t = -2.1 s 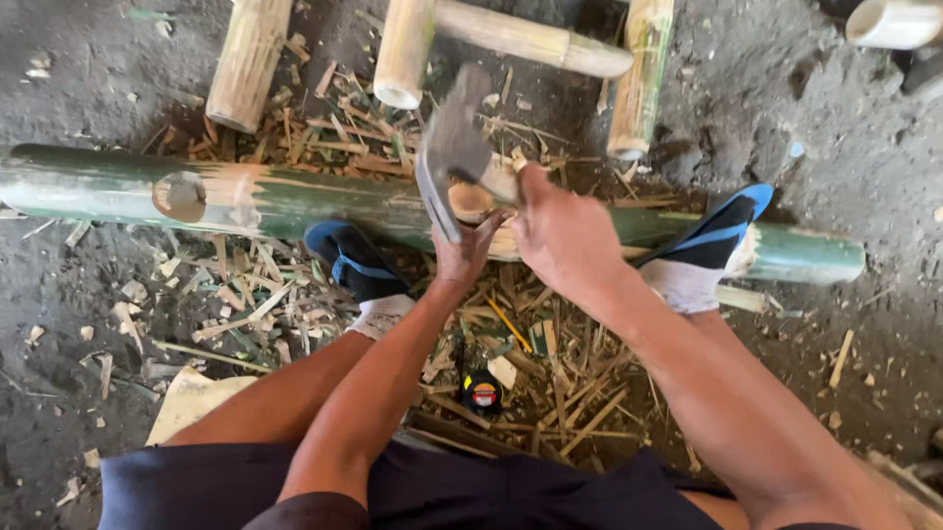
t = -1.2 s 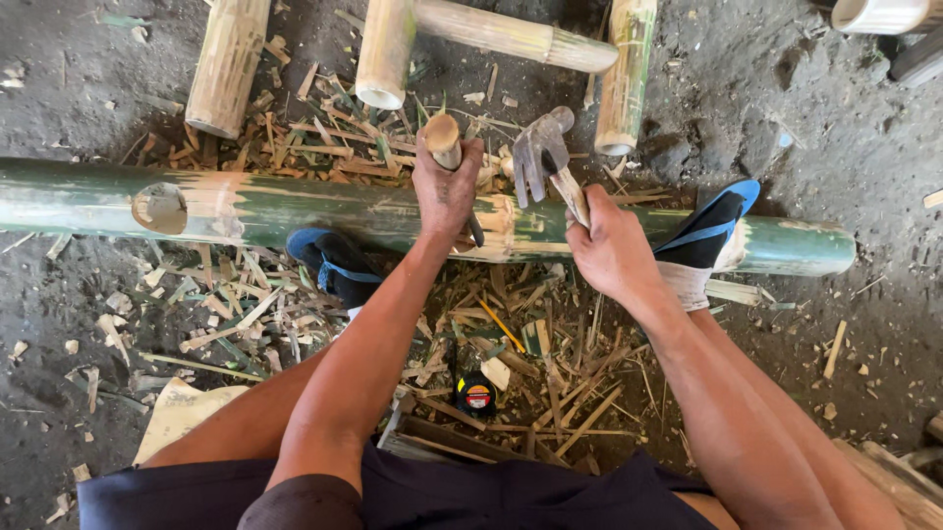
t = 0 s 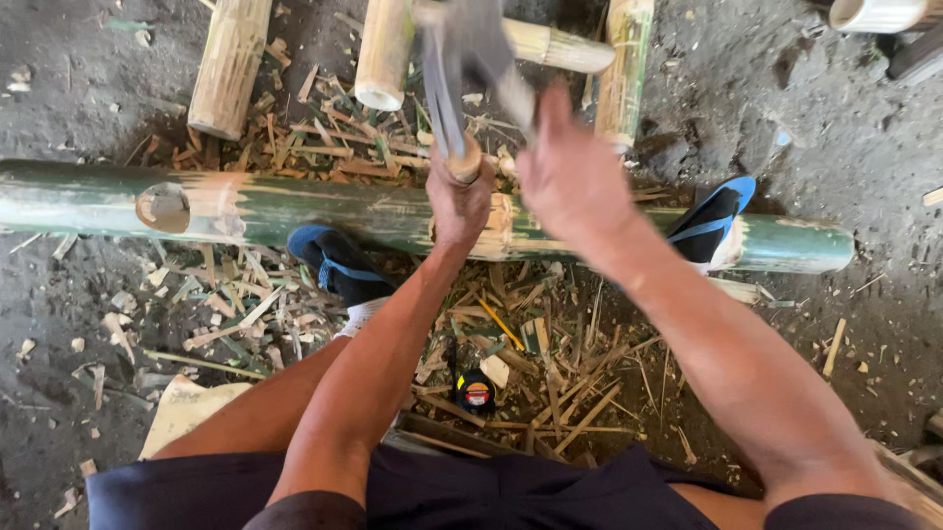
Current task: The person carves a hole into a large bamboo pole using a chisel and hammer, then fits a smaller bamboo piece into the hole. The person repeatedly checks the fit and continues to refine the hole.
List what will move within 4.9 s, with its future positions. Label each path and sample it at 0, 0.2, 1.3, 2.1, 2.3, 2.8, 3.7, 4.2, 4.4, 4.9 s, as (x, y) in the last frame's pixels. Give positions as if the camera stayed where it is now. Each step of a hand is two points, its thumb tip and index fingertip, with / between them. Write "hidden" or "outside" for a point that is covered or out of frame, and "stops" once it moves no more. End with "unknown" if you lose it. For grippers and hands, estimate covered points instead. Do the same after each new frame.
claw hammer with wooden handle: (508, 88) (491, 160) (530, 177) (526, 179) (516, 162) (530, 130) (520, 211) (568, 199) (573, 194) (560, 192)
wooden-handled chisel: (463, 183) (468, 193) (444, 185) (458, 197) (465, 193) (466, 202) (440, 203) (481, 184) (485, 187) (479, 201)
left hand: (481, 158)/(450, 135) (491, 173)/(461, 147) (470, 168)/(445, 141) (496, 188)/(481, 162) (496, 186)/(482, 162) (492, 191)/(484, 179) (463, 190)/(442, 169) (513, 178)/(501, 154) (513, 184)/(505, 161) (520, 208)/(513, 187)
right hand: (527, 154)/(539, 127) (533, 193)/(538, 167) (547, 225)/(556, 213) (548, 213)/(556, 195) (547, 203)/(559, 177) (554, 197)/(569, 175) (545, 258)/(550, 233) (581, 238)/(583, 221) (587, 235)/(595, 222) (574, 236)/(588, 219)

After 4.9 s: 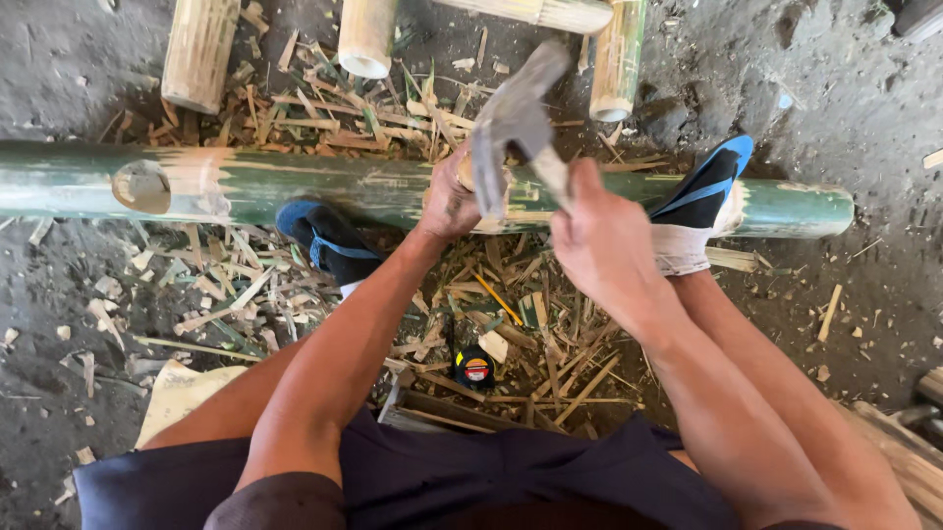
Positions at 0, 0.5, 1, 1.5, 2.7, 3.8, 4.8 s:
claw hammer with wooden handle: (547, 165) (562, 151) (529, 196) (562, 187) (556, 174) (557, 187) (506, 213)
wooden-handled chisel: (464, 180) (468, 179) (452, 205) (472, 173) (477, 158) (483, 172) hidden
left hand: (507, 185)/(499, 163) (505, 188)/(496, 153) (489, 213)/(485, 193) (509, 178)/(502, 152) (515, 175)/(511, 154) (517, 190)/(514, 174) (483, 196)/(470, 154)
right hand: (564, 211)/(577, 192) (560, 203)/(571, 187) (537, 234)/(550, 210) (569, 228)/(579, 212) (566, 222)/(576, 205) (560, 227)/(576, 210) (526, 241)/(537, 218)

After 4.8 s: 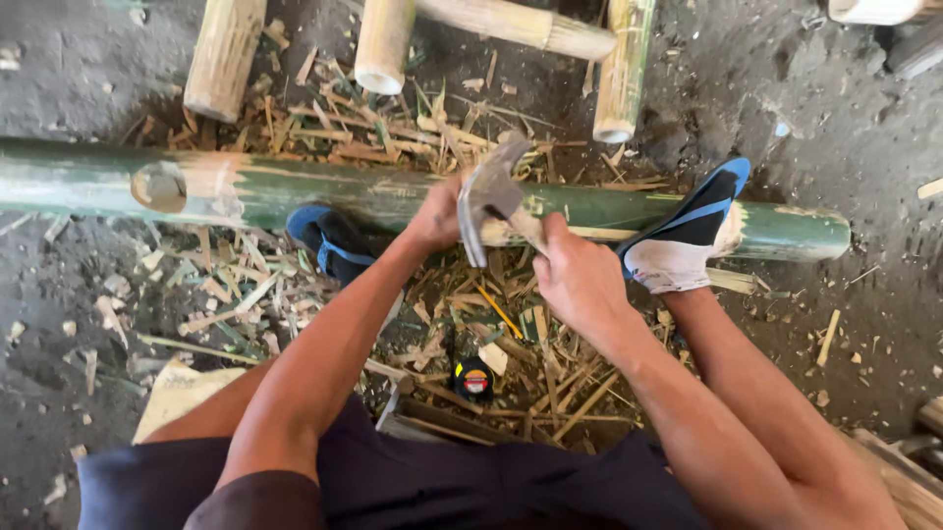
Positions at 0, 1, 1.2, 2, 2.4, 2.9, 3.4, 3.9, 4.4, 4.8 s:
claw hammer with wooden handle: (522, 222) (426, 175) (415, 151) (431, 161) (443, 154) (550, 184) (557, 172) (526, 138) (489, 138) (492, 172)
wooden-handled chisel: hidden (410, 201) (413, 183) (414, 193) (437, 194) (462, 204) (436, 138) (439, 147) (451, 190) (456, 201)
left hand: (497, 204)/(487, 162) (444, 177)/(420, 153) (450, 177)/(444, 163) (446, 180)/(422, 164) (471, 190)/(451, 174) (494, 214)/(484, 200) (457, 125)/(446, 108) (475, 144)/(460, 125) (479, 185)/(465, 183) (476, 204)/(468, 173)
right hand: (539, 251)/(552, 230) (469, 196)/(468, 164) (458, 192)/(462, 156) (476, 198)/(480, 170) (481, 198)/(490, 169) (540, 208)/(549, 187) (566, 208)/(572, 187) (534, 170)/(539, 148) (518, 176)/(525, 153) (521, 206)/(529, 183)

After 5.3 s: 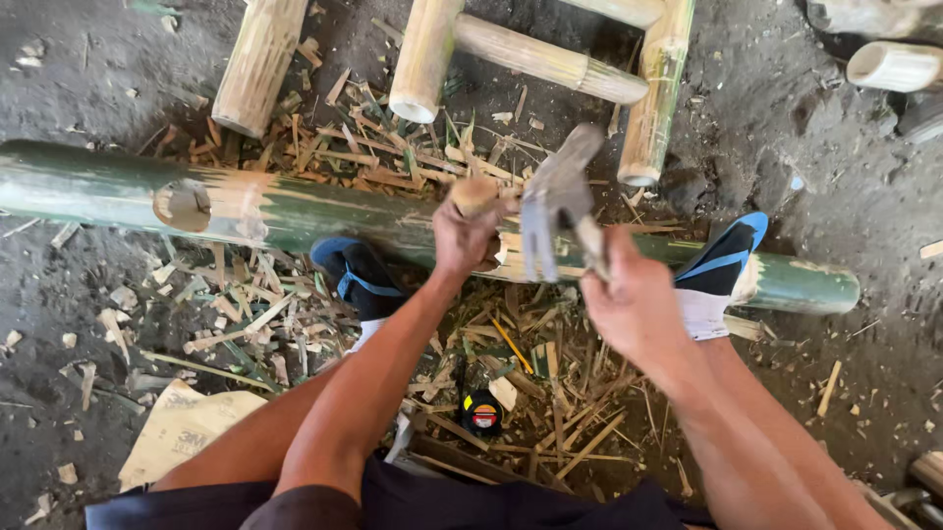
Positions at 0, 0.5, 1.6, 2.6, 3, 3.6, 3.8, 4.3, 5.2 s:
claw hammer with wooden handle: (586, 236) (575, 275) (535, 432) (540, 381) (546, 371) (565, 354) (561, 364) (545, 391) (558, 363)
wooden-handled chisel: (474, 212) (465, 216) (490, 319) (498, 302) (502, 300) (496, 305) (499, 300) (506, 297) (495, 300)
left hand: (503, 204)/(485, 185) (484, 223)/(469, 199) (480, 343)/(502, 346) (501, 335)/(526, 330) (510, 324)/(531, 320) (485, 320)/(514, 316) (493, 318)/(515, 312) (503, 315)/(522, 303) (501, 300)/(530, 293)
right hand: (593, 274)/(599, 265) (577, 304)/(584, 280) (536, 452)/(562, 420) (540, 397)/(571, 385) (543, 392)/(570, 384) (558, 373)/(587, 364) (553, 382)/(585, 365) (541, 402)/(576, 381) (550, 374)/(568, 355)

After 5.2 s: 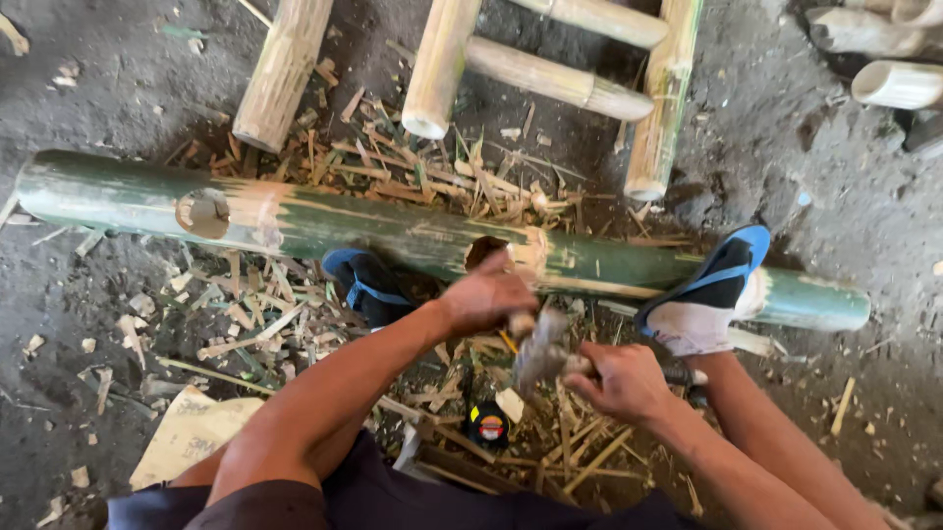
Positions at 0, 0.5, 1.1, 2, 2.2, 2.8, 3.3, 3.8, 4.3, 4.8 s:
claw hammer with wooden handle: (575, 365) (571, 394) (579, 361) (565, 393) (552, 384) (563, 389) (566, 412) (542, 403) (530, 388) (522, 385)
wooden-handled chisel: (511, 302) (530, 297) (522, 299) (529, 296) (525, 302) (484, 305) (489, 303) (485, 304) (477, 306) (476, 309)
left hand: (517, 302)/(547, 296) (536, 325)/(560, 322) (537, 316)/(557, 315) (537, 317)/(569, 315) (532, 327)/(576, 314) (491, 341)/(520, 332) (494, 333)/(517, 321) (490, 320)/(509, 311) (477, 345)/(512, 336) (471, 328)/(496, 317)
right hand: (567, 376)/(585, 358) (563, 412)/(596, 393) (573, 382)/(593, 368) (555, 408)/(573, 397) (544, 399)/(567, 380) (553, 408)/(578, 387) (545, 406)/(565, 402) (530, 400)/(558, 390) (521, 410)/(553, 385) (520, 403)/(552, 385)

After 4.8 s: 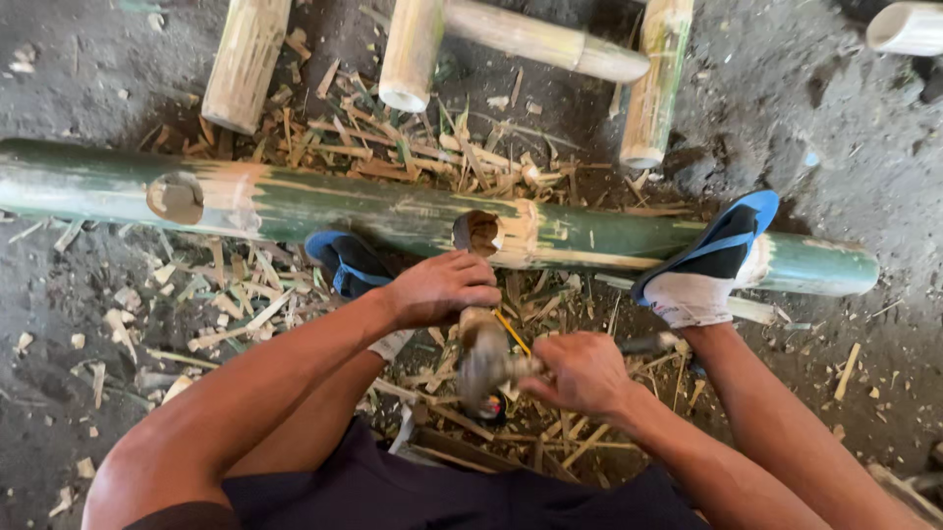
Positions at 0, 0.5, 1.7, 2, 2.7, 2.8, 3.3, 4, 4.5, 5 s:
claw hammer with wooden handle: (520, 367) (507, 326) (508, 351) (496, 381) (490, 331) (490, 311) (492, 306) (495, 335) (466, 300) (433, 335)
wooden-handled chisel: (471, 290) (461, 272) (461, 277) (454, 272) (456, 265) (456, 250) (465, 246) (441, 257) (447, 241) (441, 240)
left hand: (467, 310)/(492, 299) (466, 303)/(485, 286) (455, 308)/(483, 284) (451, 314)/(479, 281) (457, 290)/(477, 260) (467, 268)/(485, 248) (471, 283)/(488, 250) (427, 293)/(467, 249) (429, 272)/(473, 238) (433, 270)/(475, 233)
right hand: (519, 385)/(551, 366) (496, 355)/(529, 332) (503, 373)/(536, 355) (488, 399)/(521, 364) (501, 351)/(525, 342) (480, 337)/(523, 325) (482, 324)/(516, 310) (490, 354)/(527, 338) (465, 327)/(499, 312) (435, 349)/(474, 335)

